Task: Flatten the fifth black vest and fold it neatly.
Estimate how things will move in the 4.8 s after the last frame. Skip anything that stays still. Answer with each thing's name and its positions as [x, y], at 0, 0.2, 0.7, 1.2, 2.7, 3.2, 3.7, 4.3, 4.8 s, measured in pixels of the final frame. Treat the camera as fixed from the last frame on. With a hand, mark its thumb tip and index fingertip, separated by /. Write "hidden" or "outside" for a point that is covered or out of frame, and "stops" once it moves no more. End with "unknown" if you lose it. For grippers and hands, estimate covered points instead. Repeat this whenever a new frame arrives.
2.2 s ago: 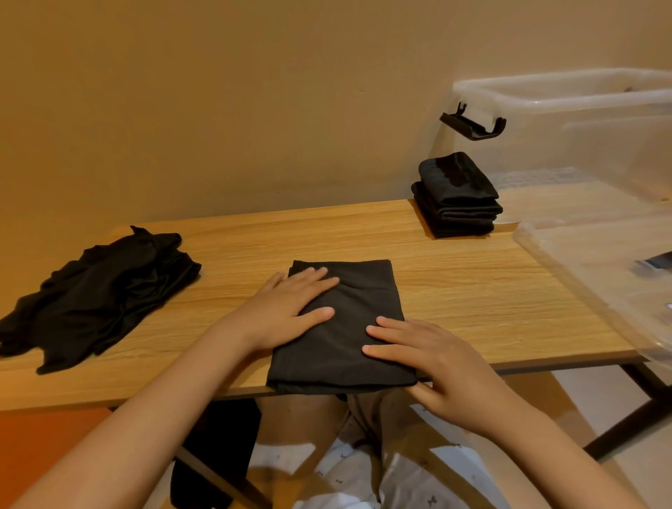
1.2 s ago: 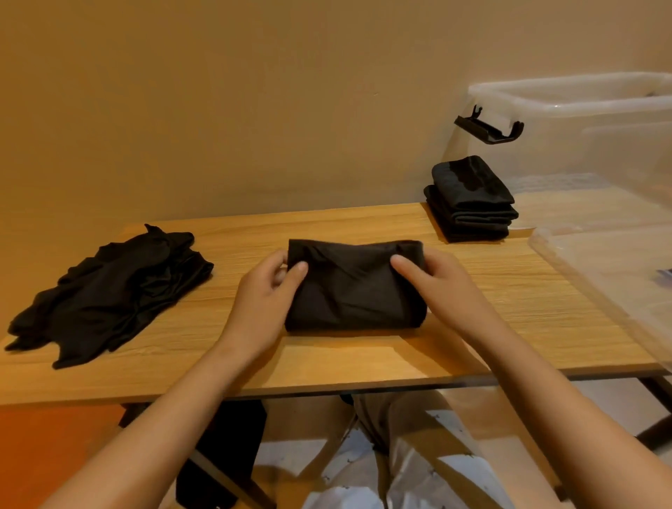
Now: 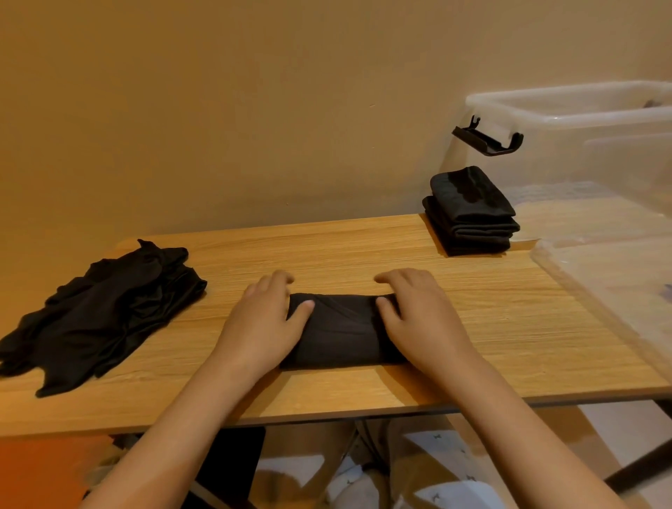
black vest: [344, 332] [339, 345] [349, 350] [411, 248] [415, 258] [468, 188] [471, 197] [470, 187] [469, 177]
left hand: [311, 296]/[296, 270] [343, 312]/[340, 285] [341, 336]/[347, 324] [388, 226]/[399, 219] [390, 241]/[395, 237] [457, 157]/[456, 158] [464, 163]/[458, 162] [454, 170]/[457, 152] [454, 204]/[447, 189]
right hand: [377, 290]/[375, 265] [346, 317]/[341, 288] [351, 327]/[358, 316] [433, 242]/[434, 227] [455, 246]/[459, 233] [502, 180]/[512, 180] [505, 194]/[518, 194] [453, 209]/[461, 184] [467, 193]/[465, 184]

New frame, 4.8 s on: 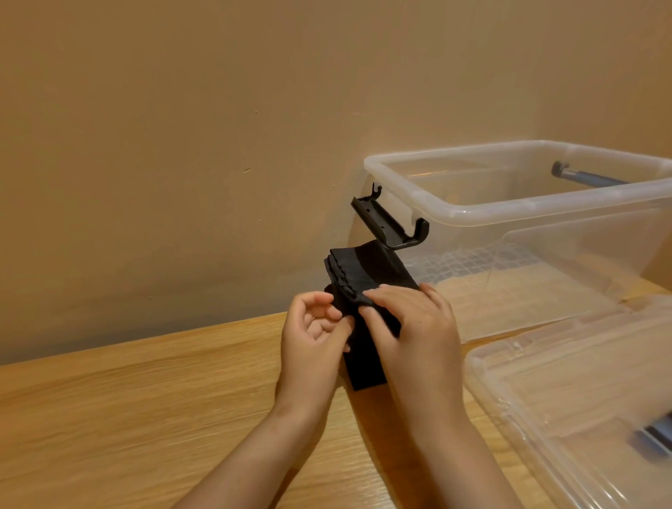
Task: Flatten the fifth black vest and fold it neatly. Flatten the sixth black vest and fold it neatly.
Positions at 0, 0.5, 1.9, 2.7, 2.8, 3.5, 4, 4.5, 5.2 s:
black vest: [370, 273] [365, 272] [363, 304] stops
left hand: [350, 318]/[338, 299] [336, 309]/[348, 286] outside outside outside/[69, 413] outside outside/[138, 486] [40, 449]/[58, 448] [77, 494]/[75, 505]
right hand: [362, 309]/[359, 295] [356, 311]/[354, 308] [186, 467]/[215, 391] outside/[62, 406] [89, 457]/[123, 383] [213, 429]/[220, 438] [226, 414]/[271, 368] [329, 358]/[319, 350] [304, 407]/[295, 407]

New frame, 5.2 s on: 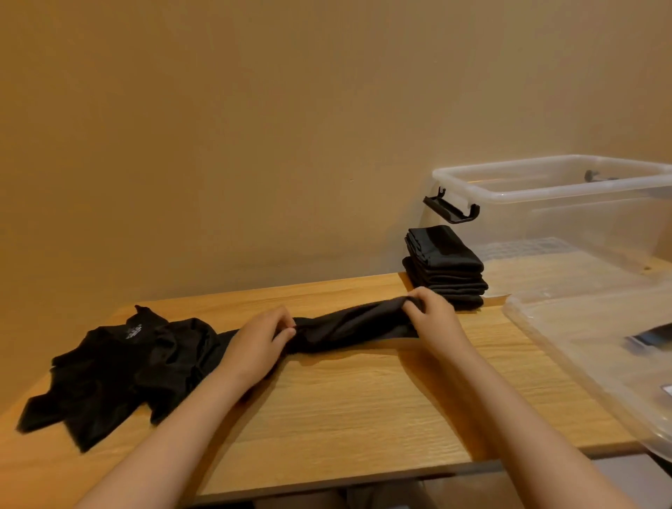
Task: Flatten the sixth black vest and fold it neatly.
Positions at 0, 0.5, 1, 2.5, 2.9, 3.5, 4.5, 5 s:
black vest: [299, 336] [285, 279] [312, 302] [314, 327] [314, 328] [318, 314] [316, 325] [315, 316]
left hand: [295, 326]/[296, 329] [265, 137]/[257, 149] [235, 158]/[243, 177] [227, 247]/[236, 223] [221, 220]/[225, 228] [206, 168]/[216, 168] [231, 223]/[231, 222] [214, 181]/[222, 187]
right hand: [404, 299]/[399, 301] [411, 111]/[393, 117] [399, 128]/[393, 165] [389, 219]/[384, 200] [390, 209]/[387, 207] [419, 160]/[411, 171] [399, 183]/[392, 184] [413, 157]/[400, 171]

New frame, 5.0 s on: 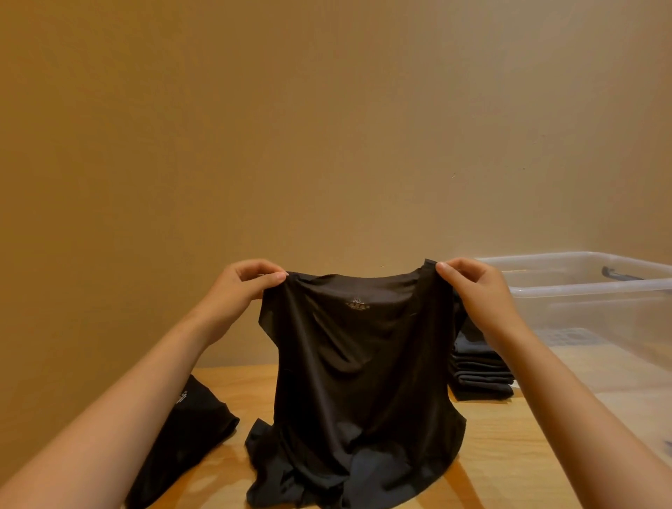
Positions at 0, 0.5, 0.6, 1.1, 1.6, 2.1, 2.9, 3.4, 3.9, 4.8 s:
black vest: [362, 394] [364, 395] [364, 394] [357, 371] [343, 261] [360, 107] [356, 209] [339, 184] hidden [345, 340]
left hand: [284, 276]/[290, 281] [275, 265]/[281, 278] [273, 262]/[279, 275] [272, 236]/[269, 234] [247, 92]/[244, 99] outside [217, 27]/[211, 42] [208, 10]/[208, 32] outside [288, 240]/[281, 247]
right hand: [438, 263]/[429, 273] [442, 264]/[432, 274] [439, 263]/[431, 273] [441, 216]/[438, 227] [449, 100]/[448, 117] outside outside/[485, 19] outside/[467, 13] outside [392, 231]/[395, 240]

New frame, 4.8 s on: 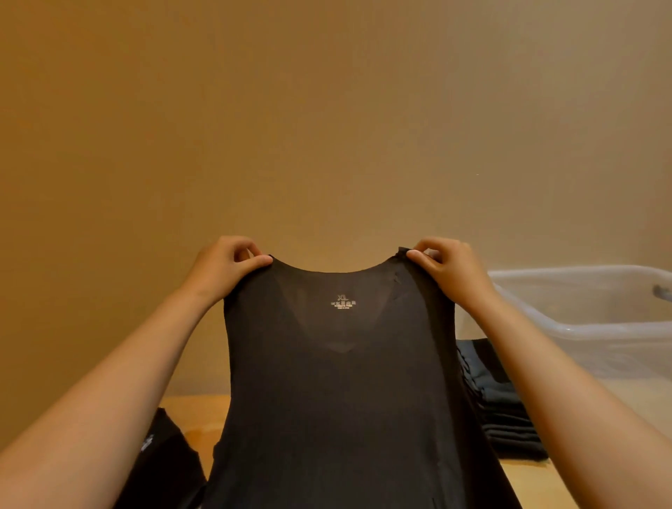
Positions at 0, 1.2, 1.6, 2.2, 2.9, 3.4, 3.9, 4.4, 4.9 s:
black vest: [344, 404] [348, 478] [348, 478] outside outside outside outside outside outside
left hand: [273, 258]/[264, 267] [311, 350]/[305, 342] [339, 445]/[340, 410] outside [314, 507]/[311, 460] outside/[309, 483] outside outside outside
right hand: [407, 249]/[409, 259] [373, 343]/[382, 331] [348, 436]/[351, 402] outside [387, 491]/[388, 452] outside/[384, 462] outside outside outside

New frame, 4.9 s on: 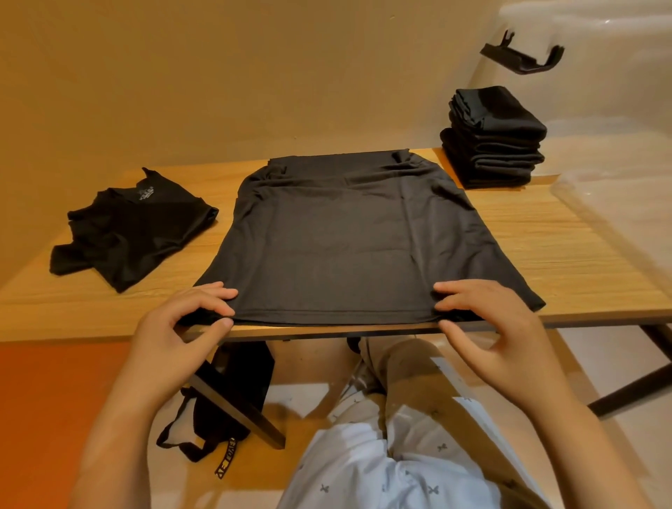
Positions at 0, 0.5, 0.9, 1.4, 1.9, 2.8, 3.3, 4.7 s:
black vest: [349, 239] [349, 239] [353, 254] [348, 247] [350, 225] [357, 35] [342, 217] [334, 221]
left hand: [230, 324]/[239, 310] [231, 335]/[214, 284] [178, 342]/[193, 311] [169, 332]/[188, 319] [133, 268]/[143, 260] outside [198, 154]/[202, 160] [89, 218]/[112, 206]
right hand: [442, 320]/[433, 302] [469, 332]/[473, 281] [519, 324]/[500, 292] [522, 302]/[511, 293] [580, 230]/[577, 219] outside [467, 98]/[463, 102] [592, 153]/[591, 134]

